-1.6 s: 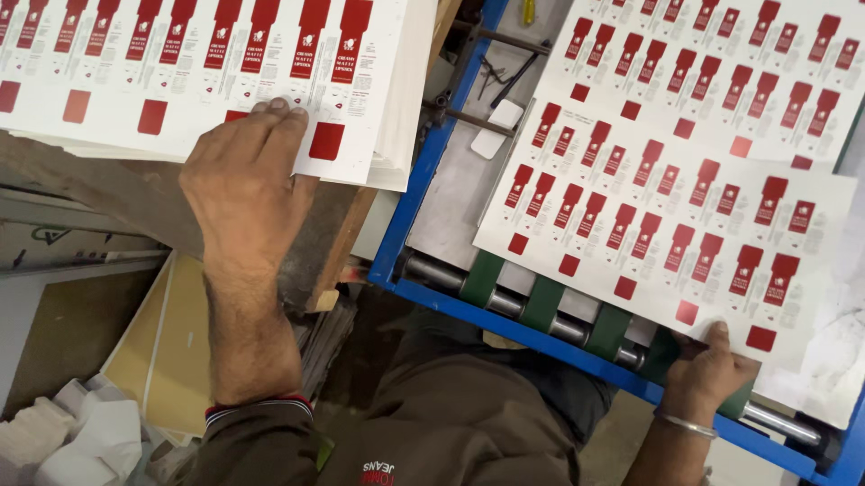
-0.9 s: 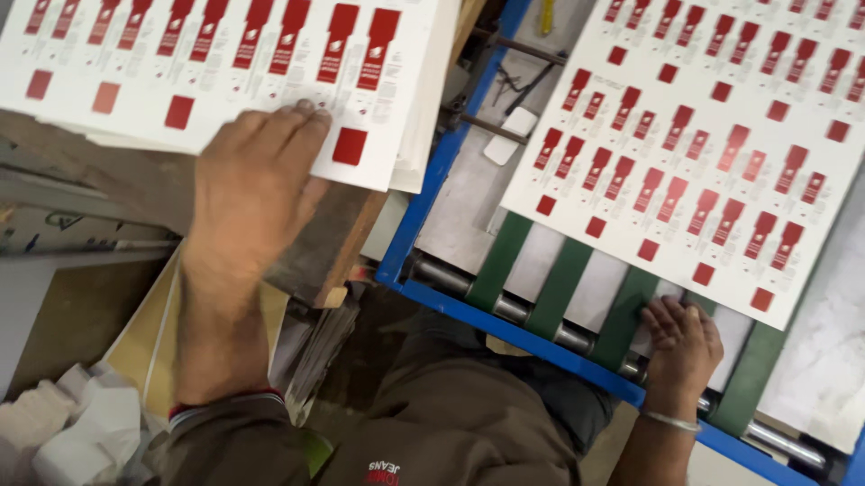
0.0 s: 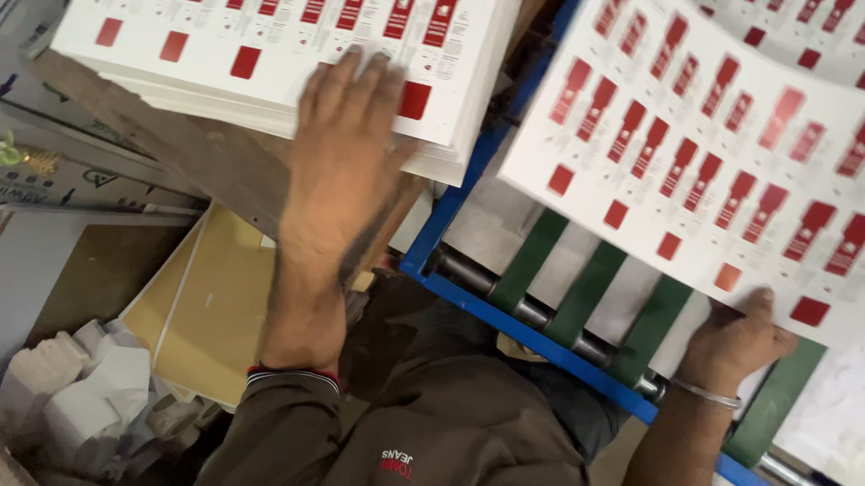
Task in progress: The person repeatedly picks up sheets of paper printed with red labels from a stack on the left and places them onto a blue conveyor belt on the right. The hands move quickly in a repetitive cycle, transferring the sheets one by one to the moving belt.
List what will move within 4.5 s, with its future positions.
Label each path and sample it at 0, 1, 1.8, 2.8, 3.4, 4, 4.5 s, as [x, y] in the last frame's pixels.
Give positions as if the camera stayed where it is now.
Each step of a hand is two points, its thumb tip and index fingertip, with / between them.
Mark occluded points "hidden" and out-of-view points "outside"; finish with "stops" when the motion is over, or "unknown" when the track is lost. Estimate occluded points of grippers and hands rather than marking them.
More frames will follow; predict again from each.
white sheet with red labels: [723, 162] [709, 222] [804, 77] stops
white sheet with red labels: [277, 34] [289, 30] [558, 129] [720, 239] [741, 192] stops
white sheet with red labels: hidden hidden outside outside outside [347, 14] [370, 26]
left hand: [431, 152]/[409, 77] [384, 135]/[397, 100] [551, 354]/[569, 332] [470, 353]/[465, 339] [377, 141]/[344, 73] unknown
right hand: [759, 291]/[797, 270] [750, 322]/[742, 306] [667, 268]/[697, 240] [776, 332]/[797, 316] [587, 404]/[585, 392] [567, 452]/[570, 462] [581, 380]/[580, 367]

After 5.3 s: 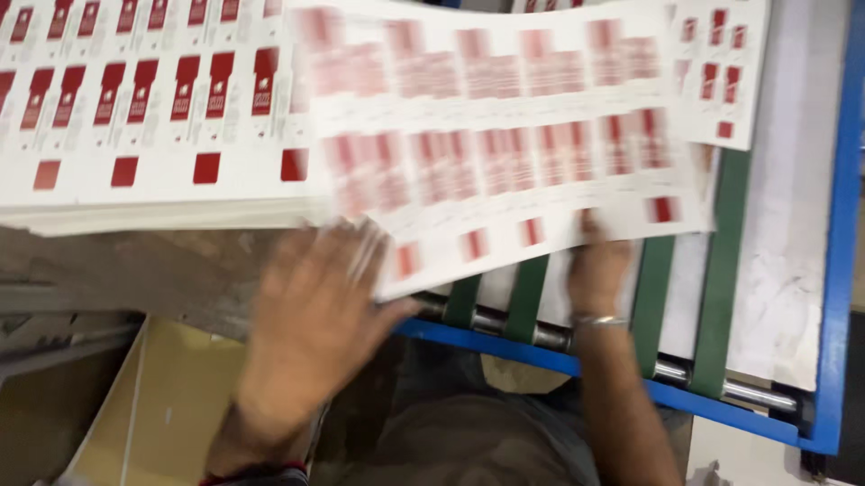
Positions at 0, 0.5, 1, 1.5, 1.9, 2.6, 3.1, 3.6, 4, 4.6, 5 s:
white sheet with red labels: [500, 149] [633, 160] [623, 134] [632, 37] [632, 37] [632, 37] [632, 37] hidden hidden hidden hidden
white sheet with red labels: [149, 81] [151, 91] [149, 93] [323, 141] [610, 152] [612, 166] [601, 37] stops
white sheet with red labels: hidden hidden hidden [39, 102] [39, 102] [152, 98] [212, 99] [520, 134] [623, 203] [606, 175] [611, 39]
white sheet with red labels: hidden hidden hidden hidden hidden hidden outside outside [153, 94] [155, 98] [140, 88]
left hand: [404, 294]/[365, 228] [245, 196]/[236, 176] [236, 212]/[232, 180] [462, 281]/[455, 228] [300, 202]/[249, 139] [256, 190]/[251, 162] [316, 222]/[312, 176] [356, 245]/[311, 182] [268, 184]/[245, 159] [257, 185]/[251, 161] [243, 178]/[238, 145]
right hand: [587, 217]/[601, 194] [671, 218]/[687, 213] [667, 206]/[663, 203] [505, 235]/[496, 204] [686, 231]/[700, 223] [689, 236]/[687, 222] [550, 252]/[540, 225] [617, 225]/[627, 206] [684, 283]/[698, 272] [678, 249]/[677, 235] [596, 246]/[584, 233]

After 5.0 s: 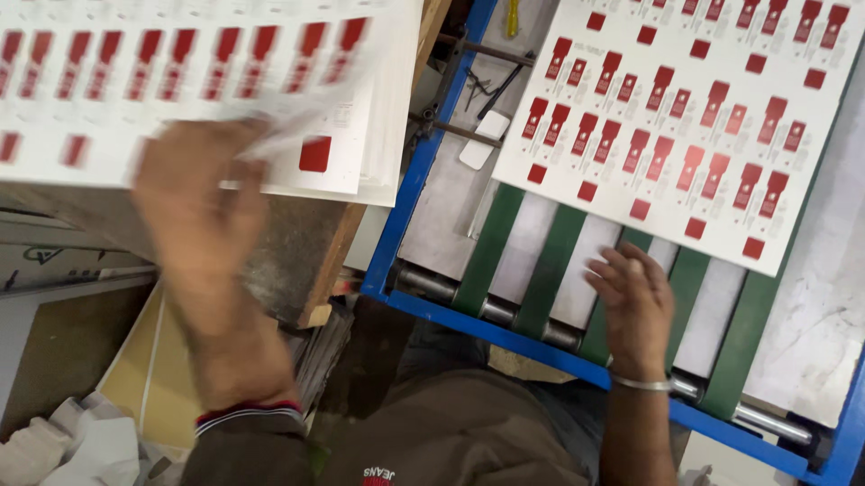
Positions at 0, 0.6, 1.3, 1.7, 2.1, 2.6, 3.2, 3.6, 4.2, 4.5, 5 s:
white sheet with red labels: [176, 61] [556, 144] [637, 197] [700, 51] [700, 51] [700, 51] [700, 51] [700, 51] [700, 51] hidden hidden
white sheet with red labels: [318, 155] [318, 155] [186, 70] [191, 75] [280, 94] [606, 140] [645, 232] [650, 202] [665, 58] stops
white sheet with red labels: hidden hidden hidden hidden [35, 57] [35, 57] [191, 63] [193, 63] [364, 134] [499, 137] [639, 225]
white sheet with red labels: hidden hidden hidden hidden hidden hidden hidden hidden [69, 62] [69, 62] [191, 67]
left hand: [275, 165]/[272, 130] [388, 238]/[368, 177] [299, 163]/[288, 137] [289, 177]/[287, 143] [394, 231]/[409, 186] [347, 189]/[295, 121] [303, 155]/[287, 137] [305, 181]/[296, 140] [486, 284]/[491, 236] [421, 240]/[398, 180] [309, 165]/[304, 124]
right hand: [634, 263]/[622, 246] [657, 240]/[687, 213] [711, 293]/[736, 269] [690, 284]/[682, 274] [555, 281]/[544, 234] [700, 253]/[727, 235] [727, 322]/[744, 313] [721, 301]/[720, 290] [541, 277]/[532, 227] [630, 240]/[662, 206] [721, 318]/[748, 313]

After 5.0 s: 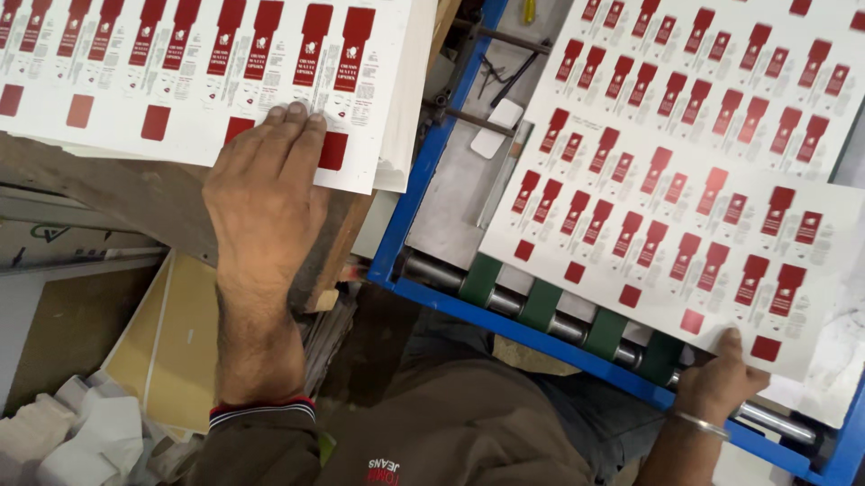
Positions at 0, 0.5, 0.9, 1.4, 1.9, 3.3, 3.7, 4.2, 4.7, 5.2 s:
white sheet with red labels: [669, 243] [677, 229] [777, 47] [777, 47] [777, 47] [777, 47] [777, 47] hidden hidden hidden
white sheet with red labels: [196, 54] [196, 53] [182, 56] [309, 93] [636, 146] [712, 67] stops
white sheet with red labels: hidden hidden hidden [8, 51] [8, 51] [222, 64] [446, 134] [690, 221] [661, 235] [692, 58]
white sheet with red labels: hidden hidden hidden hidden hidden [2, 44] [2, 44] [197, 54] stops
left hand: [318, 160]/[315, 118] [313, 171]/[318, 133] [293, 168]/[288, 122] [415, 232]/[428, 180] [342, 190]/[329, 136] [342, 180]/[353, 136] [470, 264]/[449, 189] [339, 156]/[318, 104] [334, 151]/[315, 115] [292, 152]/[292, 114]
right hand: [733, 329]/[761, 325] [733, 307]/[757, 288] [685, 307]/[674, 295] [542, 271]/[538, 224] [699, 257]/[728, 232] [617, 276]/[606, 248] [607, 240]/[626, 206] [767, 318]/[782, 335] [741, 320]/[756, 317] [694, 301]/[682, 290]

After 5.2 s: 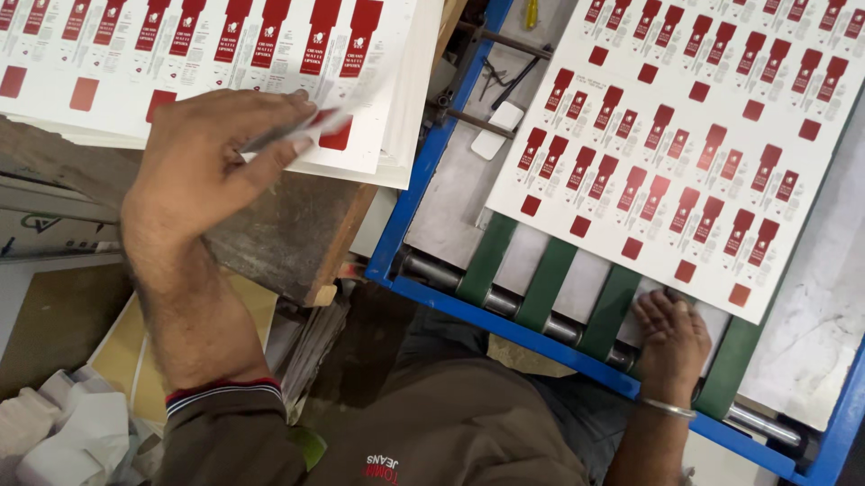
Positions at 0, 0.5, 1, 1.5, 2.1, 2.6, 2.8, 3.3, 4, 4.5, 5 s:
white sheet with red labels: [203, 40] [360, 111] [666, 161] [649, 227] [732, 40] stops
white sheet with red labels: hidden [61, 51] [205, 46] [209, 48] [208, 56] [314, 107] [334, 106] [361, 96] [272, 67] [273, 69] [405, 109]
white sheet with red labels: hidden hidden hidden hidden hidden hidden hidden [387, 242] [675, 208] [678, 174] [725, 40]
left hand: [297, 143]/[297, 105] [506, 266]/[517, 220] [326, 145]/[323, 78] [305, 142]/[323, 102] [302, 153]/[310, 112] [459, 247]/[450, 200] [493, 268]/[473, 203] [431, 199]/[446, 163] [348, 152]/[350, 98] [348, 150]/[353, 107] [467, 233]/[485, 186]
right hand: [685, 302]/[673, 291] [545, 264]/[530, 215] [732, 275]/[765, 268] [729, 329]/[751, 329] [699, 303]/[687, 292] [515, 281]/[513, 208] [498, 274]/[488, 192] [538, 225]/[548, 199] [732, 303]/[751, 301] [723, 270]/[714, 255] [557, 256]/[555, 204]

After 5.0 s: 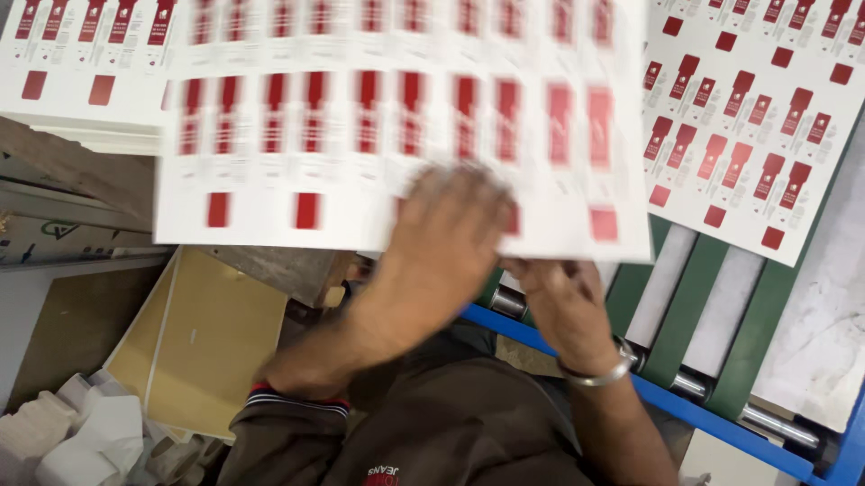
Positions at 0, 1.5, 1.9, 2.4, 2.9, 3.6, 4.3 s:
white sheet with red labels: [406, 115] [677, 166] stops
white sheet with red labels: [88, 47] [224, 48] [296, 72] [604, 143] [658, 233] [670, 187] [670, 187]
white sheet with red labels: hidden hidden [42, 44] [42, 44] [227, 48] [210, 41] [556, 143]
left hand: [469, 236]/[487, 189] [334, 166]/[326, 119] [414, 201]/[429, 164] [387, 167]/[353, 90] [320, 128]/[327, 102] [286, 132]/[295, 90] [408, 187]/[377, 116]
right hand: [560, 259]/[557, 207] [689, 283]/[676, 275] [601, 260]/[589, 222] [702, 244]/[731, 224] [742, 326]/[762, 325] [668, 297]/[658, 286] [672, 240]/[695, 212]

